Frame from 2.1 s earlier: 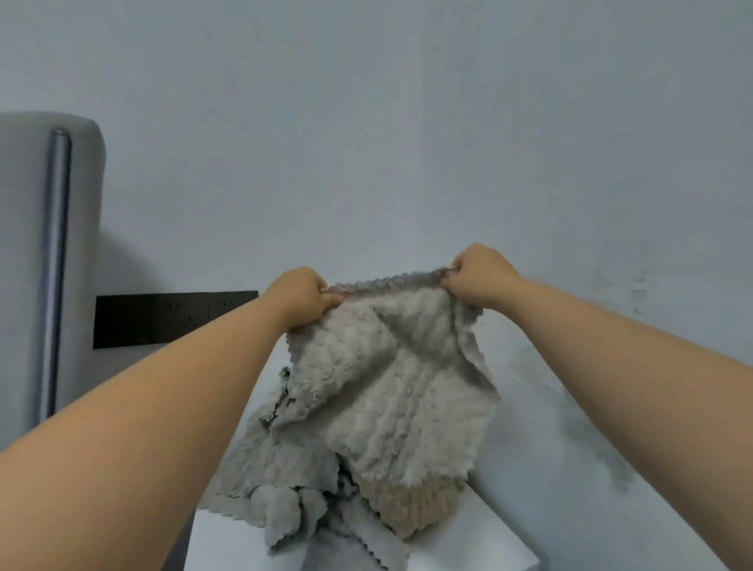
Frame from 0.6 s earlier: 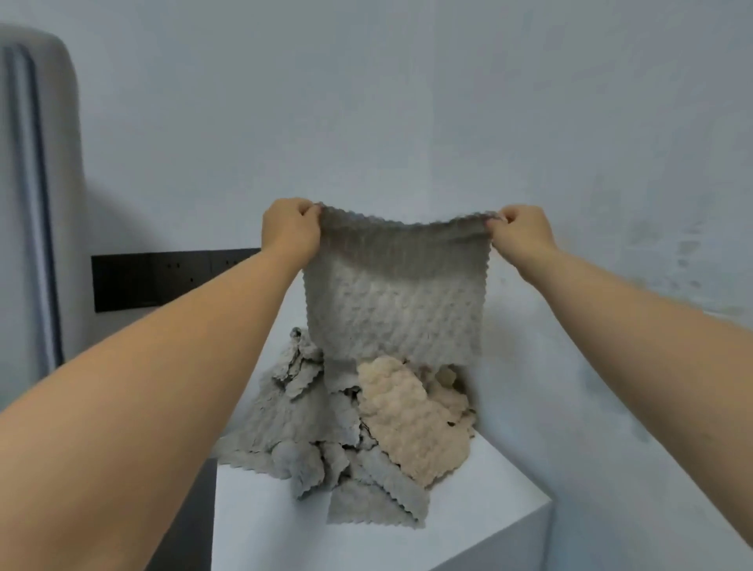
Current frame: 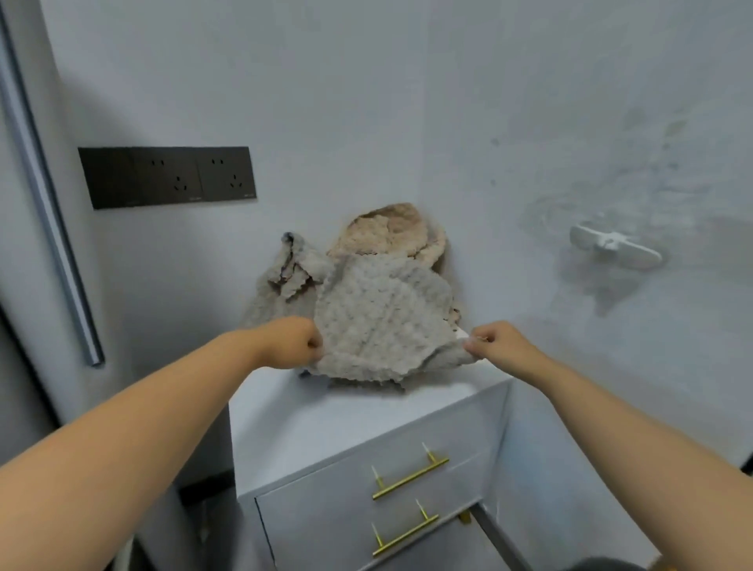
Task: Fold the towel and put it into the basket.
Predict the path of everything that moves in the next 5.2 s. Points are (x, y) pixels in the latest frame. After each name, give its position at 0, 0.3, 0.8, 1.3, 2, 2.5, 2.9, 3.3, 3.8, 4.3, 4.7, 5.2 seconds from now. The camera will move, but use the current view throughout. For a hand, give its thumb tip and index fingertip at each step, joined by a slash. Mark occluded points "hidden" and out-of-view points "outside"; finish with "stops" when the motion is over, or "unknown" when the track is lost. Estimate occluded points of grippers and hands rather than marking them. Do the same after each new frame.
gray textured towel: (386, 320) (393, 386) (391, 396) (383, 396) (403, 390) (415, 428) (350, 415) (305, 415) (346, 410) (336, 387) (335, 386) (367, 355)
pile of beige towels: (391, 235) (391, 235) (391, 235) (391, 235) (391, 235) (391, 235) (391, 235) (376, 297) (393, 272) (389, 262) (395, 257) (397, 260)
left hand: (315, 351)/(298, 352) (331, 406)/(329, 410) (317, 351)/(319, 369) (317, 358)/(321, 368) (378, 361)/(380, 323) (434, 375)/(432, 387) (335, 340)/(345, 343) (274, 338)/(283, 343) (324, 336)/(326, 323) (325, 321)/(328, 330) (322, 321)/(328, 328) (368, 291)/(381, 291)
right hand: (468, 347)/(481, 357) (469, 367)/(493, 376) (476, 361)/(478, 369) (445, 349)/(442, 350) (441, 340)/(441, 331) (422, 340)/(440, 331) (443, 320)/(437, 315) (374, 363)/(363, 336) (418, 325)/(399, 302) (376, 330)/(380, 300) (386, 324)/(385, 302) (410, 318)/(395, 293)

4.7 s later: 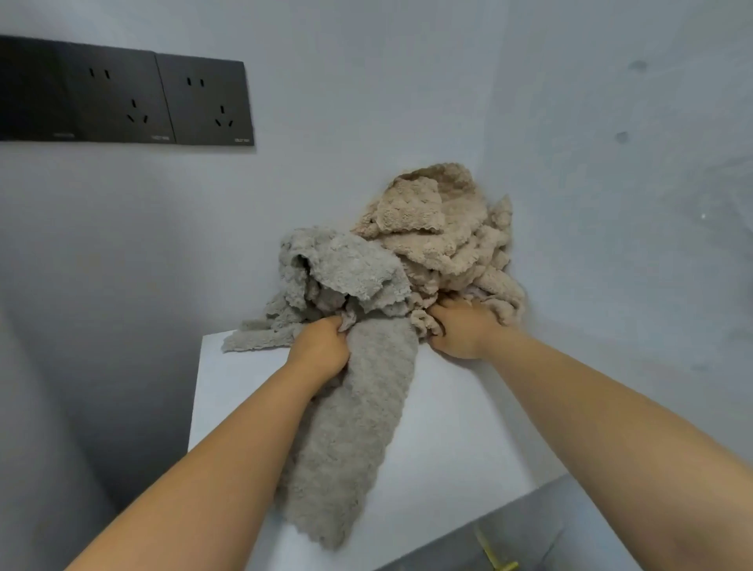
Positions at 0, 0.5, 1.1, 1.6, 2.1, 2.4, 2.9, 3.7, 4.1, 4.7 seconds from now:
gray textured towel: (349, 424) (405, 398) (455, 301) (472, 367) (456, 431) (465, 440) (464, 454) (453, 437) (462, 455) (480, 467)
left hand: (337, 328)/(345, 339) (414, 297)/(438, 299) (428, 180)/(437, 188) (416, 373)/(420, 386) (451, 532)/(444, 479) (436, 525)/(456, 493) (455, 488)/(455, 509) (468, 545)/(461, 457) (450, 555)/(439, 531) (412, 417)/(417, 407)
right hand: (424, 336)/(422, 304) (477, 344)/(448, 299) (544, 186)/(549, 187) (497, 423)/(519, 422) (529, 501)/(534, 504) (554, 512)/(556, 521) (538, 489)/(540, 473) (504, 453)/(495, 428) (541, 499)/(494, 467) (596, 444)/(546, 445)

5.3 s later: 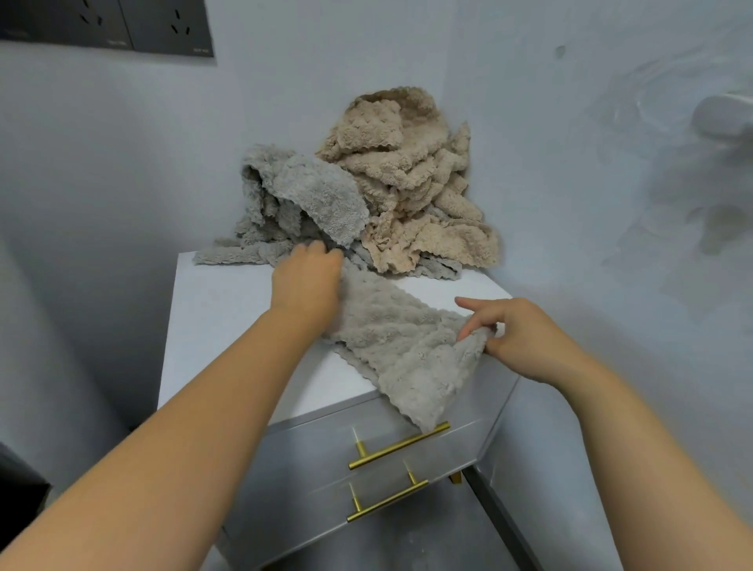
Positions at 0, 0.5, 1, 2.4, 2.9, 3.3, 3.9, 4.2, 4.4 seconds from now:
gray textured towel: (400, 341) (412, 347) (406, 336) (398, 338) (394, 326) (389, 314) (409, 309) (448, 300) (488, 321)
left hand: (325, 276)/(329, 265) (404, 319)/(414, 306) (368, 386)/(386, 365) (389, 385)/(393, 325) (376, 305)/(360, 301) (370, 313)/(376, 306) (371, 314)/(380, 303) (411, 302)/(416, 300) (453, 321)/(454, 315)
right hand: (481, 336)/(456, 345) (458, 358)/(450, 359) (453, 363)/(449, 350) (438, 358)/(413, 325) (432, 302)/(458, 326) (406, 303)/(405, 281) (438, 312)/(412, 295) (461, 309)/(450, 293) (505, 320)/(497, 310)

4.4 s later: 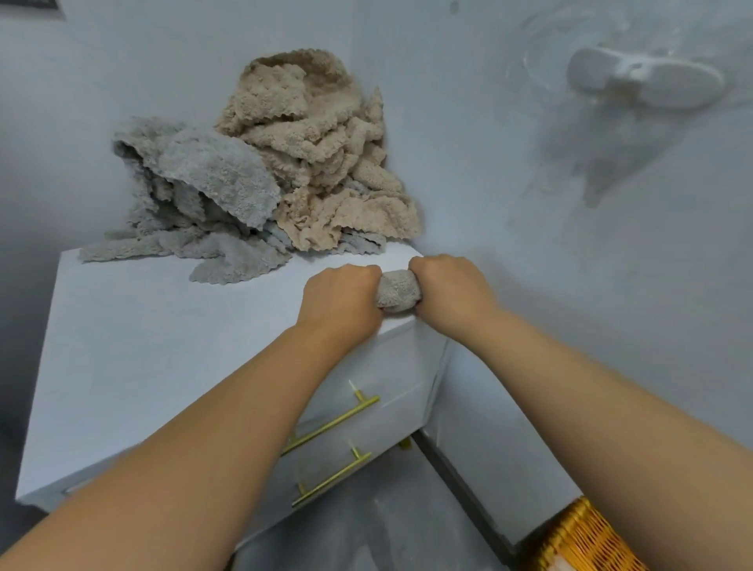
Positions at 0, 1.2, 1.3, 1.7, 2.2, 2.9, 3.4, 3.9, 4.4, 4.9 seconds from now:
gray textured towel: (398, 291) outside outside outside outside outside outside outside outside hidden
left hand: (373, 295)/(373, 288) outside/(579, 562) outside outside outside outside outside (532, 567)/(531, 569) (466, 413)/(458, 402) (292, 277)/(299, 255)
right hand: (424, 288)/(417, 279) outside outside outside outside outside outside outside/(571, 549) (525, 456)/(513, 415) (370, 271)/(371, 237)

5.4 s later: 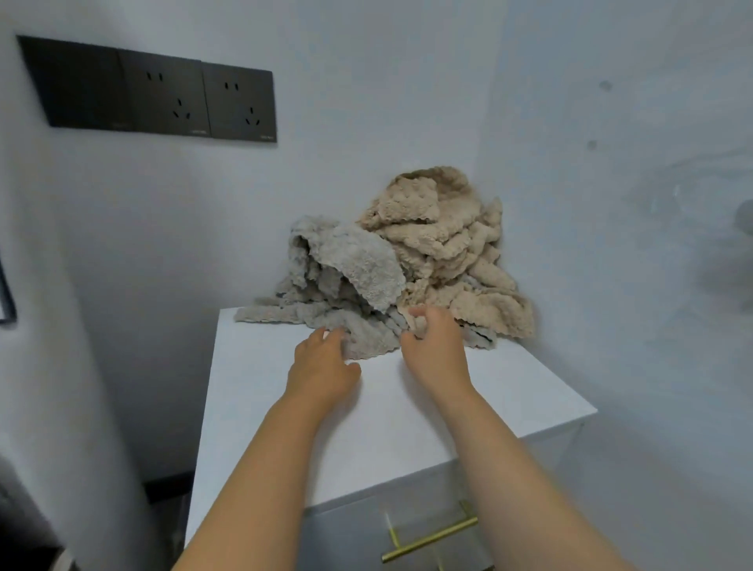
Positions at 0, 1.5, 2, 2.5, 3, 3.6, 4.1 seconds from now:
gray textured towel: (347, 265) (431, 317) (443, 225) (437, 404) (426, 434) (419, 429) (417, 421)
left hand: (351, 359)/(343, 325) (336, 226)/(334, 238) (340, 168)/(347, 177) (373, 398)/(362, 407) (345, 406)/(334, 416) (286, 386)/(290, 390) (323, 380)/(307, 388)
right hand: (406, 331)/(408, 310) (499, 159)/(528, 176) (581, 184)/(585, 205) (545, 400)/(546, 403) (527, 375)/(530, 384) (500, 371)/(505, 365) (501, 354)/(523, 364)

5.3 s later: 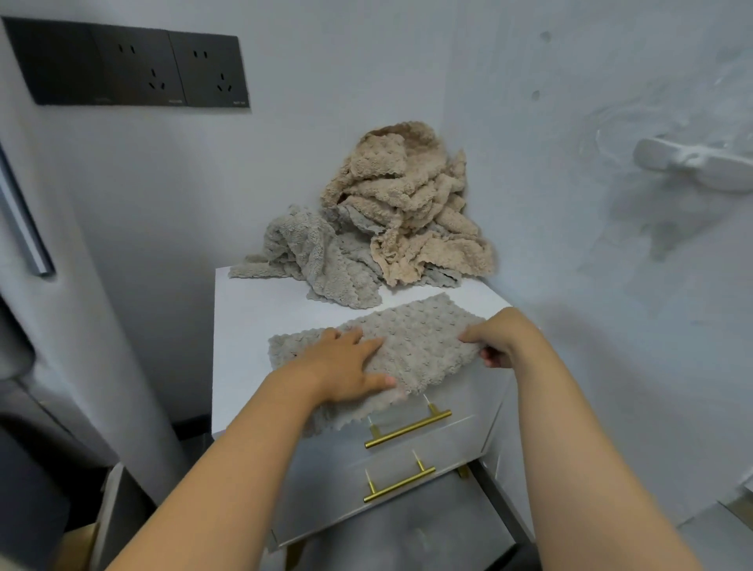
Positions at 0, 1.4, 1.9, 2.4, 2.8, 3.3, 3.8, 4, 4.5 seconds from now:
gray textured towel: (388, 353) (377, 363) (382, 356) (383, 372) (384, 374) (385, 348) (388, 331) (389, 334) (390, 342)
left hand: (395, 376)/(381, 333) (345, 274)/(342, 283) (342, 289)/(340, 277) (340, 338)/(344, 331) (354, 329)/(333, 321) (335, 291)/(337, 284) (349, 298)/(349, 282) (345, 304)/(351, 289) (359, 329)/(354, 331)
right hand: (460, 341)/(479, 337) (410, 270)/(406, 275) (407, 280)/(406, 281) (406, 319)/(410, 320) (389, 319)/(386, 299) (403, 298)/(405, 291) (405, 303)/(405, 275) (406, 301)/(400, 285) (412, 328)/(405, 314)

